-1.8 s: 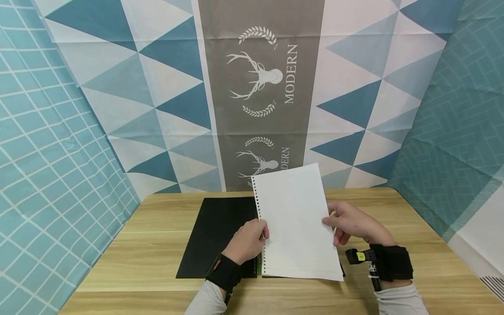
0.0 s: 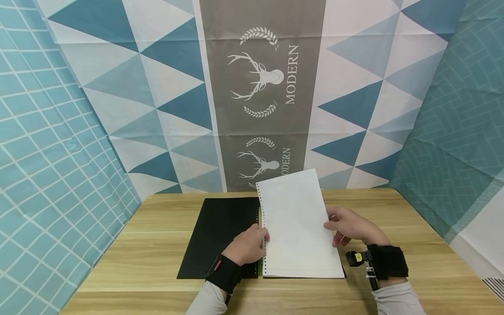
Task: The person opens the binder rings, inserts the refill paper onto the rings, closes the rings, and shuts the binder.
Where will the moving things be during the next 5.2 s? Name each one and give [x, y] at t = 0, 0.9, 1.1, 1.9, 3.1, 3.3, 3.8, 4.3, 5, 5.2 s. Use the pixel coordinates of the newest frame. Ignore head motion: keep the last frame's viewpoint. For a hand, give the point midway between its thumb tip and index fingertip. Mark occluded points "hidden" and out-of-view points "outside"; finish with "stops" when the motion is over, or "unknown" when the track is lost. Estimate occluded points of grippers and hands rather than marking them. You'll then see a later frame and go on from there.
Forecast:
left hand: [261, 248] [264, 263] [265, 265] [265, 265] [265, 265] [266, 265] [267, 263] [266, 263] [264, 261] [257, 259]
right hand: [319, 224] [318, 226] [320, 228] [321, 230] [320, 229] [321, 228] [321, 226] [322, 224] [273, 245] [259, 263]

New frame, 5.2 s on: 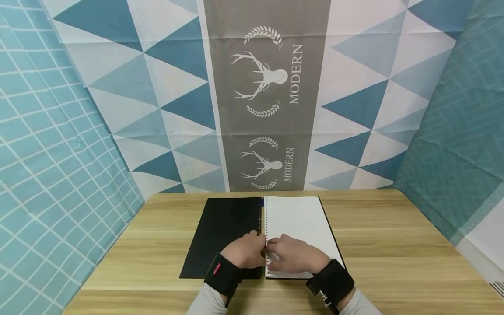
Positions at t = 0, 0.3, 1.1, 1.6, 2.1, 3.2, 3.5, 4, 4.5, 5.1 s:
right hand: [262, 263] [261, 266] [260, 262] [258, 262] [258, 262] [263, 254] [264, 263] [263, 274] [266, 272] [267, 272]

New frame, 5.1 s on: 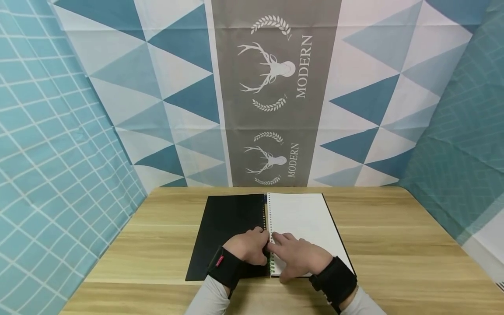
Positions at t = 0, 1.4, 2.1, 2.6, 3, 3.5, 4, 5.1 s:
white punched refill paper: [305, 234] [324, 259] [320, 252] stops
black ring binder: [268, 234] [285, 258] [282, 253] stops
left hand: [263, 255] [287, 270] [280, 238] [277, 230] [281, 231] [280, 228] [277, 225] [276, 220]
right hand: [271, 269] [283, 239] [278, 233] [277, 232] [276, 231] [274, 230] [277, 226] [276, 224]

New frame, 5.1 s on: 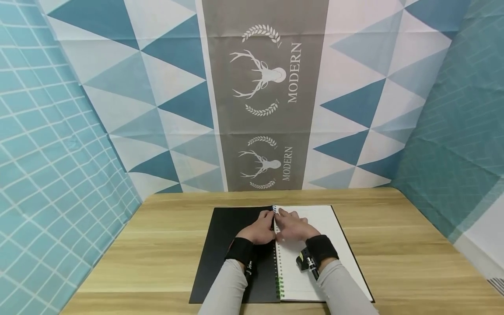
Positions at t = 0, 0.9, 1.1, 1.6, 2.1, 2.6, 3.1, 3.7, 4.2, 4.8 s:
left hand: [271, 223] [272, 221] [271, 221] [271, 220] [272, 220] [270, 220] [266, 219] [267, 220] [269, 228] [272, 261]
right hand: [271, 227] [270, 221] [270, 221] [269, 221] [269, 220] [270, 221] [270, 221] [270, 223] [271, 215] [272, 257]

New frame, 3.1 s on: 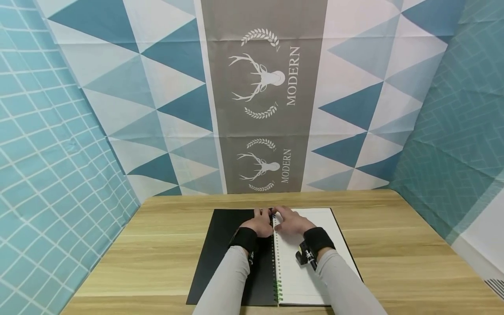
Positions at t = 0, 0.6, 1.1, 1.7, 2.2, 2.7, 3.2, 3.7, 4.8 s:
left hand: [266, 221] [266, 222] [269, 230] [272, 263] [270, 258] [250, 246] [212, 226] [203, 225] [203, 222]
right hand: [269, 223] [269, 225] [270, 217] [272, 259] [274, 278] [268, 292] [269, 293] [266, 288] [268, 276]

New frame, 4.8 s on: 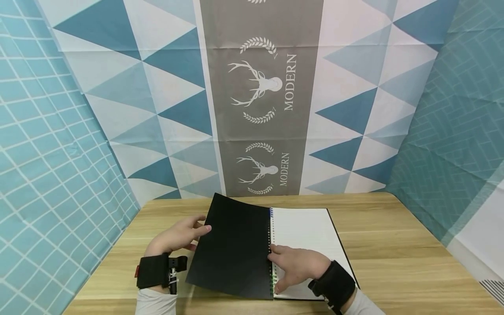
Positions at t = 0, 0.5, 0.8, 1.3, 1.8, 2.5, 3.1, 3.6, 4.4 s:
white punched refill paper: [307, 253] [307, 253] [307, 253] [307, 253] [307, 253] [307, 253] [307, 253] [309, 285] hidden
black ring binder: [271, 251] [271, 251] [272, 251] [272, 250] [283, 250] [293, 246] [303, 243] [298, 242] [277, 244]
left hand: [203, 224] [209, 212] [217, 205] [235, 200] [262, 212] [269, 228] [263, 225] [253, 219] [243, 218]
right hand: [266, 278] [290, 256] [307, 240] [291, 210] [275, 207] [290, 202] [314, 205] [319, 211] [297, 236]

